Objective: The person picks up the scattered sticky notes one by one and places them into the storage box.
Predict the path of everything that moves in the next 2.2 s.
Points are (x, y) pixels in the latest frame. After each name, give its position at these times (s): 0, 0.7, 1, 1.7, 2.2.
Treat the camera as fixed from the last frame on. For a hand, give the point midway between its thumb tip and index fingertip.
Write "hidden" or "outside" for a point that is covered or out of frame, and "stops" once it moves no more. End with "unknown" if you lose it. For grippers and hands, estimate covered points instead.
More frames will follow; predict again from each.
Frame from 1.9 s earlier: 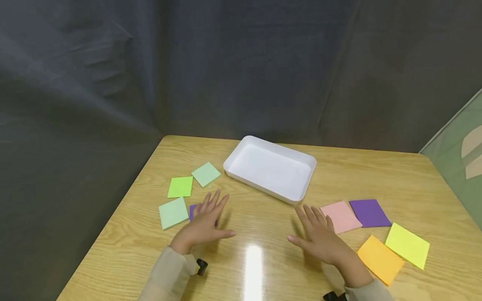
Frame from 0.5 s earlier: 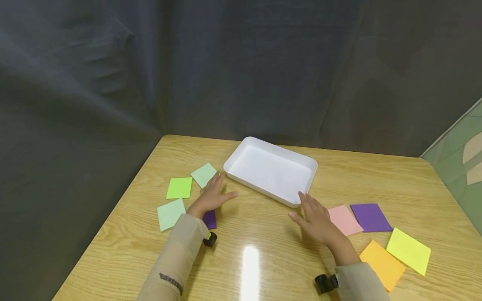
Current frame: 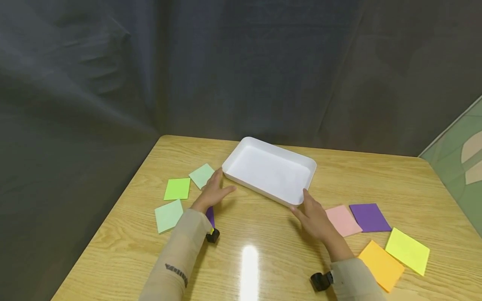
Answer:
white plastic tray: (269, 171) (269, 171) (269, 171) (270, 176) (270, 182)
right hand: (304, 197) (307, 194) (310, 191) (313, 197) (315, 203)

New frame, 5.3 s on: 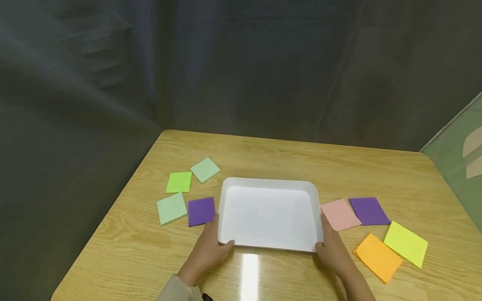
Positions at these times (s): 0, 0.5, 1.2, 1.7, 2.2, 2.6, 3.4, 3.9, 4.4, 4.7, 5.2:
purple sticky note pad: (201, 211) (201, 211) (201, 211) (207, 210) (207, 210) (207, 208) (210, 202) (226, 202) (238, 209) (241, 215) (241, 221)
left hand: (231, 226) (224, 219) (217, 214) (216, 211) (218, 210) (218, 207) (222, 202) (240, 206) (251, 214) (254, 219) (255, 224)

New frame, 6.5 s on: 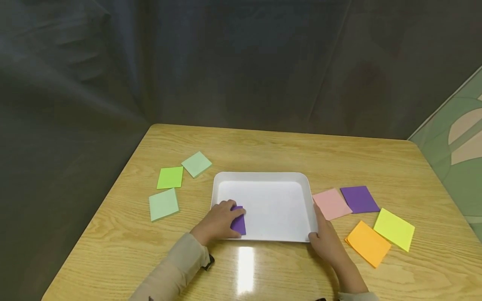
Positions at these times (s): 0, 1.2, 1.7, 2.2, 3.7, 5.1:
pale green sticky note pad: (164, 204) (164, 204) (164, 204) (164, 204) (171, 201) (184, 202)
left hand: (249, 224) (237, 209) (223, 202) (209, 198) (179, 202) (191, 202)

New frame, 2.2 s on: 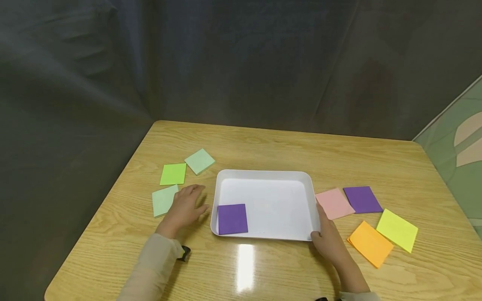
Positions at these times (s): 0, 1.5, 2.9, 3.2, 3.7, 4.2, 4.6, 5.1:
pale green sticky note pad: (165, 200) (174, 198) (187, 199) (190, 198) (197, 194) (209, 195) (220, 198) (227, 201)
left hand: (212, 196) (181, 199) (193, 199) (195, 198) (204, 194) (216, 196) (227, 199) (235, 203)

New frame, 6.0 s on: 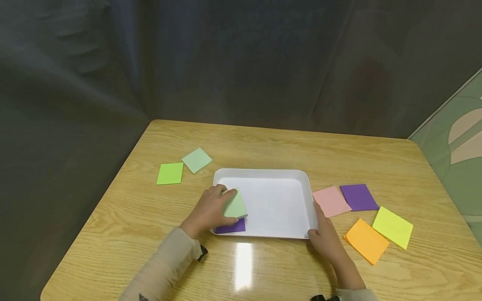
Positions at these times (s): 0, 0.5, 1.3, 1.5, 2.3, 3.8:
pale green sticky note pad: (235, 205) (236, 210) (236, 216) (236, 215) (235, 218) (232, 217)
left hand: (242, 206) (244, 211) (244, 217) (244, 218) (243, 211) (192, 180)

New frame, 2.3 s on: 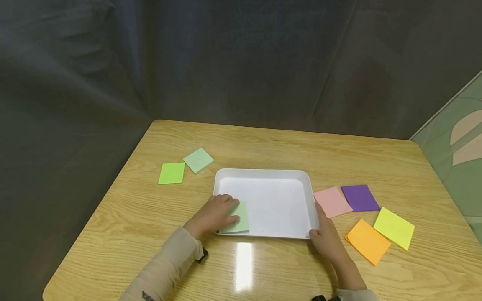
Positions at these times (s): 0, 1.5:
left hand: (244, 210) (193, 180)

